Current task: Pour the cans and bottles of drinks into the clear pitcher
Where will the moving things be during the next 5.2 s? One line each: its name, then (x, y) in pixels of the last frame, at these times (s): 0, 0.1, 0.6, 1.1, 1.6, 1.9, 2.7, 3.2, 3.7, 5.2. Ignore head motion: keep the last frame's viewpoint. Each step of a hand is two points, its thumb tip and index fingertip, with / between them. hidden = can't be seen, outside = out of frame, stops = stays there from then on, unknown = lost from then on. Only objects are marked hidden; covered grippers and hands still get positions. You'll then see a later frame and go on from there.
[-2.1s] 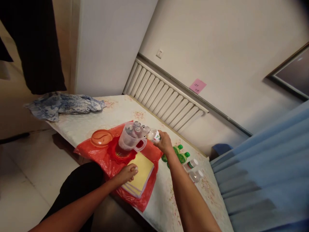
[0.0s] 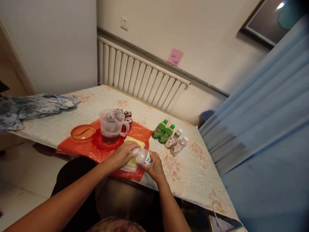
clear bottle with pink-white label: (144, 157) (144, 157) (145, 155) (144, 130) (137, 115) stops
clear bottle with red-white label: (179, 146) (179, 146) (179, 146) (179, 146) (179, 146) (179, 146) (179, 146) (179, 145) (162, 158) (134, 118)
white bottle cap: (136, 151) (136, 150) (140, 145) (148, 121) (139, 109) stops
white bottle cap: (186, 139) (186, 139) (186, 139) (186, 139) (186, 139) (186, 139) (186, 139) (185, 139) (167, 148) (124, 152)
left hand: (134, 154)/(140, 149) (134, 154)/(141, 146) (137, 149)/(138, 144) (128, 154)/(128, 156) (126, 155)/(129, 155) (126, 155)/(129, 155) (128, 154)/(128, 155) (129, 153)/(128, 155) (142, 149)/(143, 145) (127, 155)/(125, 154)
right hand: (144, 165)/(145, 153) (144, 165)/(145, 153) (144, 161)/(146, 149) (142, 134)/(145, 128) (134, 119)/(137, 116) (132, 120)/(135, 116) (173, 147)/(176, 148) (176, 146)/(180, 145) (159, 161)/(163, 154) (141, 123)/(137, 113)

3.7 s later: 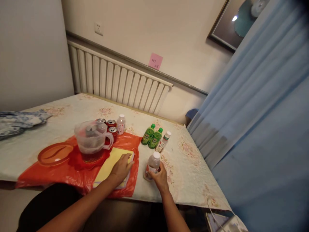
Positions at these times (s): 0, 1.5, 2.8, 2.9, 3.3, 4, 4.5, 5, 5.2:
clear bottle with red-white label: (153, 166) (118, 129) (113, 116) (118, 119) (125, 141) (132, 168) (133, 170) (135, 157) (133, 146)
white bottle cap: (156, 155) (109, 169) (107, 169) (107, 169) (108, 167) (120, 166) (122, 166) (134, 146) (135, 135)
left hand: (130, 162)/(131, 156) (114, 171)/(112, 169) (114, 171)/(112, 169) (114, 171)/(112, 169) (114, 168)/(113, 166) (121, 169)/(125, 160) (122, 170)/(128, 161) (121, 165)/(123, 158) (117, 169)/(118, 168)
right hand: (150, 170)/(154, 162) (126, 132)/(121, 123) (105, 120)/(102, 119) (110, 122)/(105, 119) (124, 147)/(124, 137) (132, 174)/(133, 161) (133, 175)/(133, 163) (133, 162)/(136, 149) (130, 150)/(134, 140)

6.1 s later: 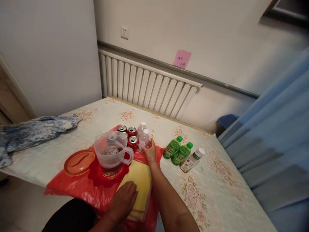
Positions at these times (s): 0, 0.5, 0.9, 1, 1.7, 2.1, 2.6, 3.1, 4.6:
clear tea bottle with green neck band: (192, 161) (192, 161) (195, 162) (195, 162) (178, 205) (170, 225) (161, 191) (139, 149) (140, 150)
wide white bottle cap: (201, 152) (201, 152) (201, 151) (200, 151) (177, 179) (168, 201) (130, 183) (121, 201) (126, 189)
left hand: (135, 191)/(137, 189) (136, 189)/(137, 188) (136, 189)/(136, 188) (136, 189)/(136, 189) (156, 189)/(157, 174) (169, 205)/(176, 198) (136, 177)/(134, 184) (124, 190)/(128, 190) (130, 192)/(130, 181)
right hand: (143, 147)/(149, 139) (185, 167)/(192, 165) (187, 161)/(192, 159) (187, 161)/(192, 160) (172, 201)/(175, 184) (165, 215)/(166, 195) (159, 190)/(163, 172) (150, 148)/(146, 136) (142, 157)/(144, 143)

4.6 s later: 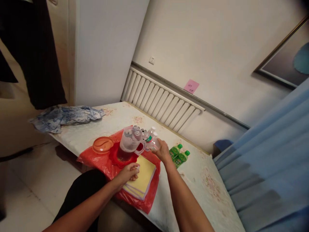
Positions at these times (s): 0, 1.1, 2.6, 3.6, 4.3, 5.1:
clear tea bottle with green neck band: (153, 142) (159, 176) (152, 146) (150, 144) stops
green tea bottle: (181, 159) (181, 159) (181, 159) (181, 159) (176, 164) (164, 186)
wide white bottle cap: (138, 169) (153, 166) (157, 138) (156, 135) stops
green bottle cap: (187, 153) (187, 153) (187, 153) (187, 153) (183, 155) (168, 178)
left hand: (141, 170)/(139, 166) (149, 168)/(154, 162) (138, 178)/(139, 179) (138, 178)/(139, 179) (138, 176)/(139, 178) (163, 179)/(170, 178)
right hand: (152, 150)/(155, 140) (155, 182)/(160, 168) (147, 149)/(154, 144) (173, 164)/(180, 163) (172, 164)/(177, 163) (159, 189)/(163, 179)

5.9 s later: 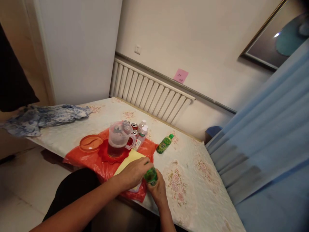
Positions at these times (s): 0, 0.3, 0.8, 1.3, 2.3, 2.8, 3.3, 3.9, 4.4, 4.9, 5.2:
green tea bottle: (151, 175) (148, 172) (139, 161) (145, 144) (145, 125) (142, 122) (140, 123) (143, 139) (145, 158) (149, 163) (150, 166)
green bottle cap: (147, 165) (144, 164) (124, 156) (124, 161) (124, 170) (123, 169) (124, 169) (123, 150) (133, 152) (138, 157) (140, 158)
left hand: (146, 170)/(153, 169) (143, 166)/(146, 164) (130, 154)/(126, 157) (127, 160)/(124, 163) (127, 171)/(126, 170) (127, 171)/(126, 170) (127, 170)/(126, 169) (126, 153)/(126, 150) (133, 154)/(134, 149) (137, 159)/(142, 156) (139, 160)/(144, 156)
right hand: (148, 178)/(150, 170) (147, 176)/(149, 166) (143, 167)/(141, 156) (148, 150)/(147, 139) (143, 129)/(140, 121) (140, 123)/(137, 120) (138, 123)/(135, 121) (146, 146)/(145, 134) (148, 165)/(146, 152) (153, 168)/(150, 156) (152, 171)/(150, 160)

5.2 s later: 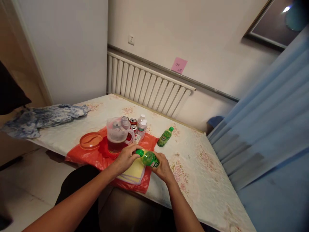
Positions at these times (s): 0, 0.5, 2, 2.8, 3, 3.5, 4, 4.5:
green tea bottle: (150, 159) (152, 162) (156, 137) (150, 129) stops
green tea bottle: (165, 137) (165, 137) (165, 137) (165, 137) (165, 137) (165, 135) (162, 154) (157, 175)
green bottle cap: (138, 152) (143, 153) (162, 126) (155, 121) stops
left hand: (138, 155)/(143, 151) (143, 155)/(147, 151) (132, 163)/(133, 165) (132, 164)/(134, 164) (132, 164)/(134, 165) (132, 163)/(134, 164) (135, 161)/(136, 162) (156, 162)/(164, 159)
right hand: (152, 165)/(150, 154) (151, 169)/(152, 157) (154, 140)/(157, 135) (151, 136)/(156, 132) (161, 142)/(166, 142) (161, 135)/(166, 135) (159, 156)/(162, 152) (155, 176)/(156, 167)

